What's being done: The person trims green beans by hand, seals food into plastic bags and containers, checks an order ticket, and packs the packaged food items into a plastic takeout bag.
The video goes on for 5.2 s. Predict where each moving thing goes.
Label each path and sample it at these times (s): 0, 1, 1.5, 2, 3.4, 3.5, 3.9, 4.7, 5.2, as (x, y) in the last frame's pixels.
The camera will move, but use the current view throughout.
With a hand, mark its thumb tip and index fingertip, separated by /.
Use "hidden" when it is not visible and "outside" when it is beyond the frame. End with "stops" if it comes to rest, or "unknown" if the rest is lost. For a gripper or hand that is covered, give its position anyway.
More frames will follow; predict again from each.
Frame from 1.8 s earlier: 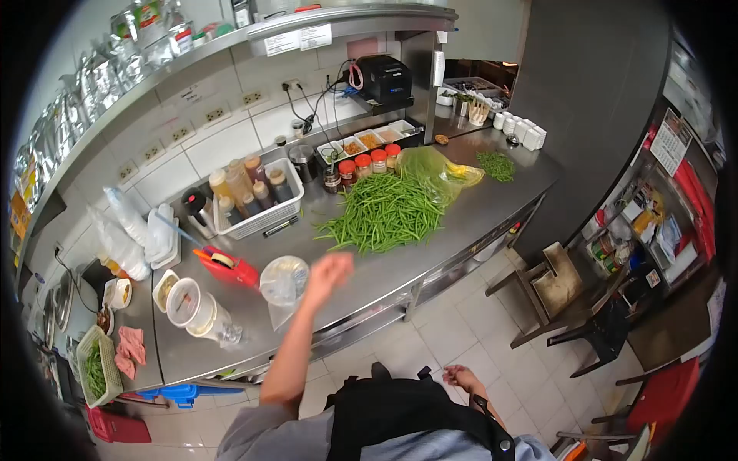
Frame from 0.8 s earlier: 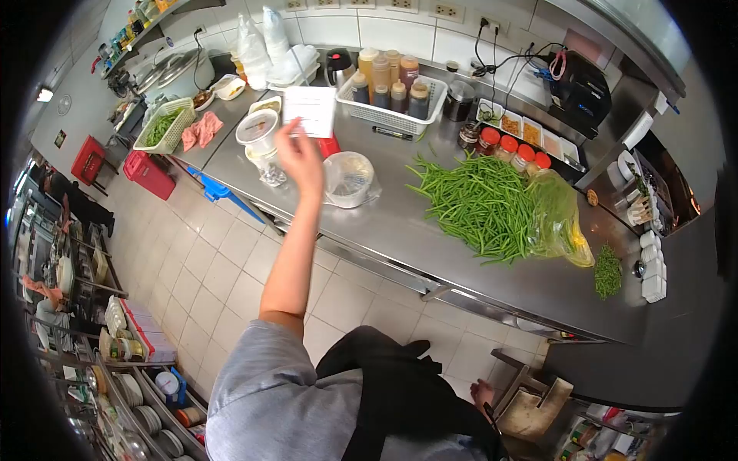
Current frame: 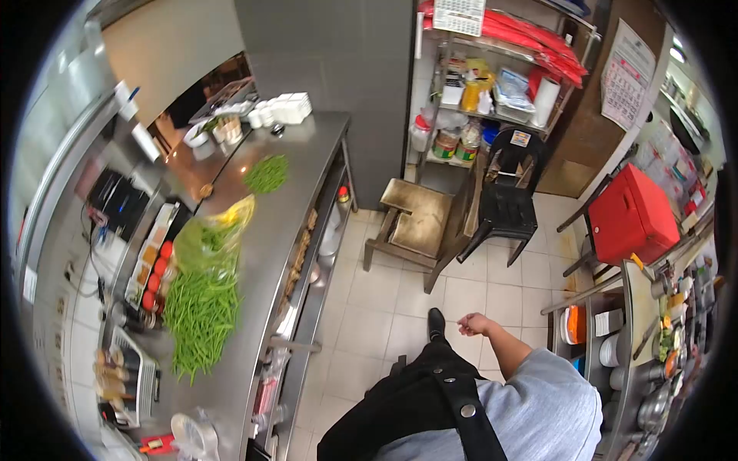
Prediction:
red takeout bag: hidden hidden hidden hidden (357, 240) (315, 267) (138, 249) (172, 331) (172, 331)
left hand: (244, 430)/(240, 430) (376, 289)/(374, 294) (430, 283)/(426, 288) (451, 298)/(448, 300) (459, 430)/(457, 427) (459, 425)/(460, 422) (412, 440)/(417, 437) (194, 449)/(173, 449) (189, 430)/(183, 424)
right hand: (461, 323)/(459, 325) (503, 54)/(502, 51) (494, 13)/(492, 12) (497, 11)/(497, 13) (350, 177)/(360, 181) (294, 201)/(309, 205) (122, 301)/(130, 297) (186, 440)/(175, 446) (171, 422)/(166, 420)

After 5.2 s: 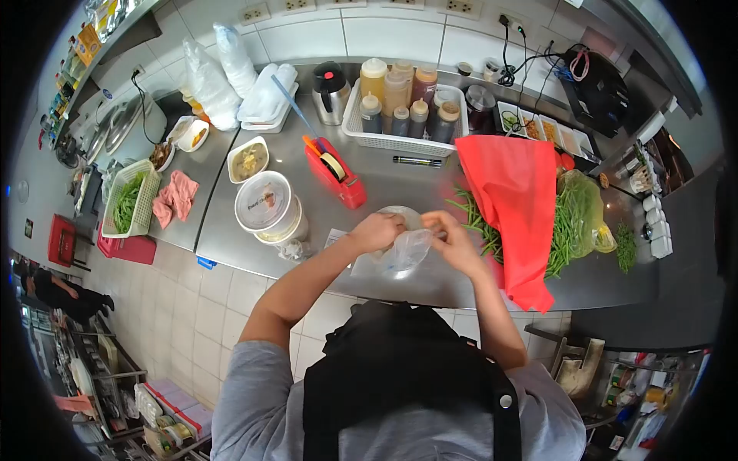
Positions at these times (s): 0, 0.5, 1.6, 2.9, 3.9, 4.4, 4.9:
left hand: (398, 240)/(401, 229) (401, 241)/(399, 239) (408, 214)/(408, 211) (410, 233)/(415, 218) (408, 247)/(409, 245) (409, 248)/(407, 243) (400, 246)/(399, 236)
right hand: (428, 237)/(426, 228) (426, 260)/(424, 266) (370, 200)/(365, 199) (396, 234)/(400, 220) (420, 258)/(422, 261) (419, 259)/(420, 258) (414, 236)/(412, 233)

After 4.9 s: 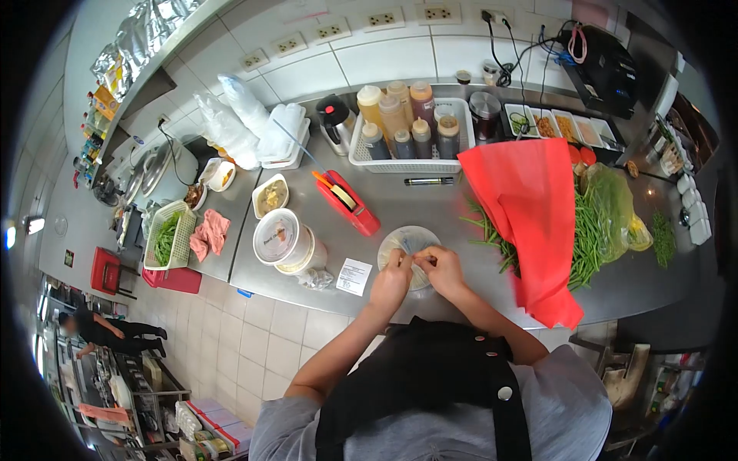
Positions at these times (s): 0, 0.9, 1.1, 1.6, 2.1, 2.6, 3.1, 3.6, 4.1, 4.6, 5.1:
left hand: (405, 271)/(404, 260) (405, 267)/(404, 260) (407, 271)/(400, 265) (406, 263)/(406, 270) (412, 266)/(413, 269) (410, 262)/(411, 267) (415, 268)/(409, 267) (413, 258)/(410, 251) (416, 266)/(415, 255) stops
right hand: (419, 260)/(417, 257) (422, 249)/(418, 241) (412, 268)/(416, 259) (412, 268)/(416, 260) (416, 271)/(420, 267) (417, 265)/(420, 269) (420, 267)/(426, 275) (420, 268)/(425, 275) (427, 252)/(431, 260) (414, 252)/(409, 250) (422, 242)/(417, 250)

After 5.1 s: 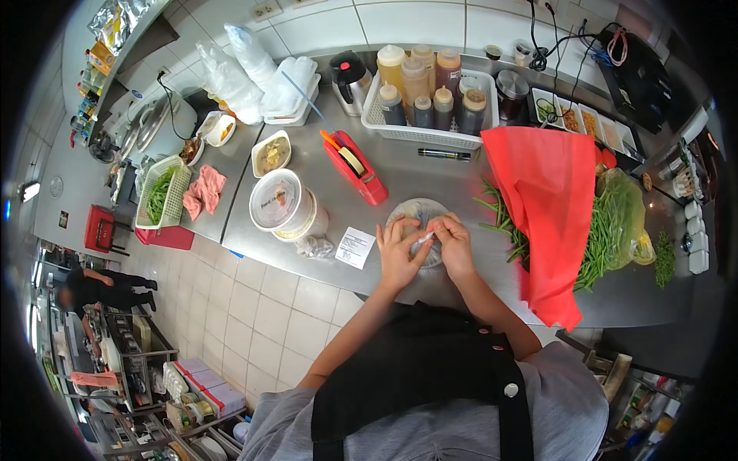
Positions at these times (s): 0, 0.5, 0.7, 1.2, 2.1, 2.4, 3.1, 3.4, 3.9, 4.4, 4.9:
right hand: (436, 221)/(430, 230) (426, 242)/(435, 239) (424, 236)/(432, 236) (426, 240)/(429, 230) (425, 228)/(429, 228) (428, 225)/(431, 226) (426, 231)/(426, 223) (426, 230)/(423, 229) (427, 238)/(424, 244) (427, 246)/(427, 253) (544, 205)/(568, 193)

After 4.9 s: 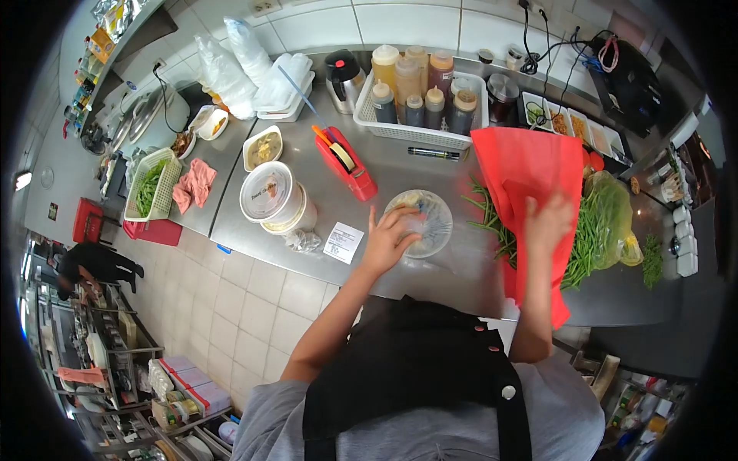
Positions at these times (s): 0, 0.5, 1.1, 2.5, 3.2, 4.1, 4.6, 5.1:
red takeout bag: (530, 190) (565, 158) (256, 235) (201, 321) (268, 331) (248, 319) (263, 354) (275, 362)
left hand: (418, 239)/(417, 217) (446, 282)/(451, 249) (322, 357)/(337, 308) (185, 327)/(189, 325) (235, 364)/(233, 358) (217, 364)/(204, 356) (207, 389)/(197, 383) (206, 373)/(198, 367)
right hand: (531, 202)/(556, 190) (570, 179)/(563, 168) (276, 221)/(261, 173) (215, 204)/(216, 202) (272, 307)/(273, 304) (315, 356)/(309, 340) (331, 375)/(322, 362) (338, 371)/(314, 352)

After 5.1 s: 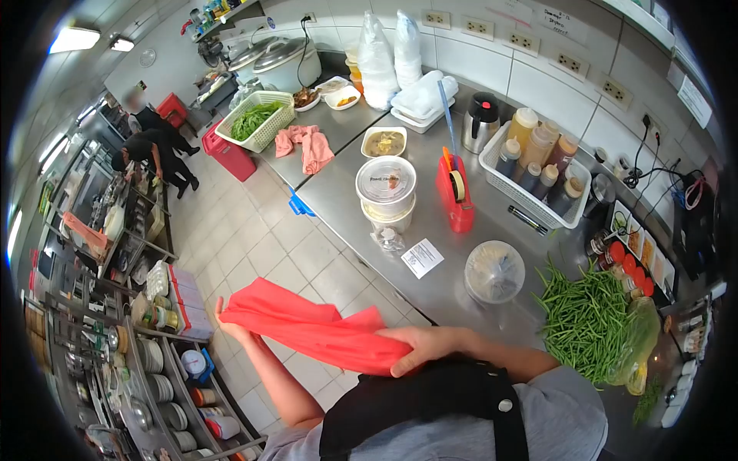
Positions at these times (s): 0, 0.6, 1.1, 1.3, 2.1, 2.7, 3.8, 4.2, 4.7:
red takeout bag: (311, 327) (419, 228) (424, 248) (427, 252) (477, 333) (470, 287) (489, 278) (479, 273) (492, 276)
round food tub in clear plastic bag: (495, 272) (495, 272) (495, 276) (508, 287) (526, 280) (515, 291) (517, 266) (529, 268) (529, 268)
left hand: (231, 302)/(225, 294) (345, 301)/(355, 291) (375, 293)/(368, 279) (376, 301)/(365, 272) (462, 315)/(478, 294) (449, 301)/(435, 264) (462, 297)/(455, 260) (452, 273)/(446, 246) (445, 299)/(442, 277)
right hand: (391, 360)/(369, 335) (525, 220)/(521, 214) (491, 285)/(501, 275) (515, 293)/(521, 286) (554, 276)/(563, 278) (519, 303)/(522, 295) (525, 262)/(531, 255) (475, 224)/(478, 213) (395, 211)/(409, 201)

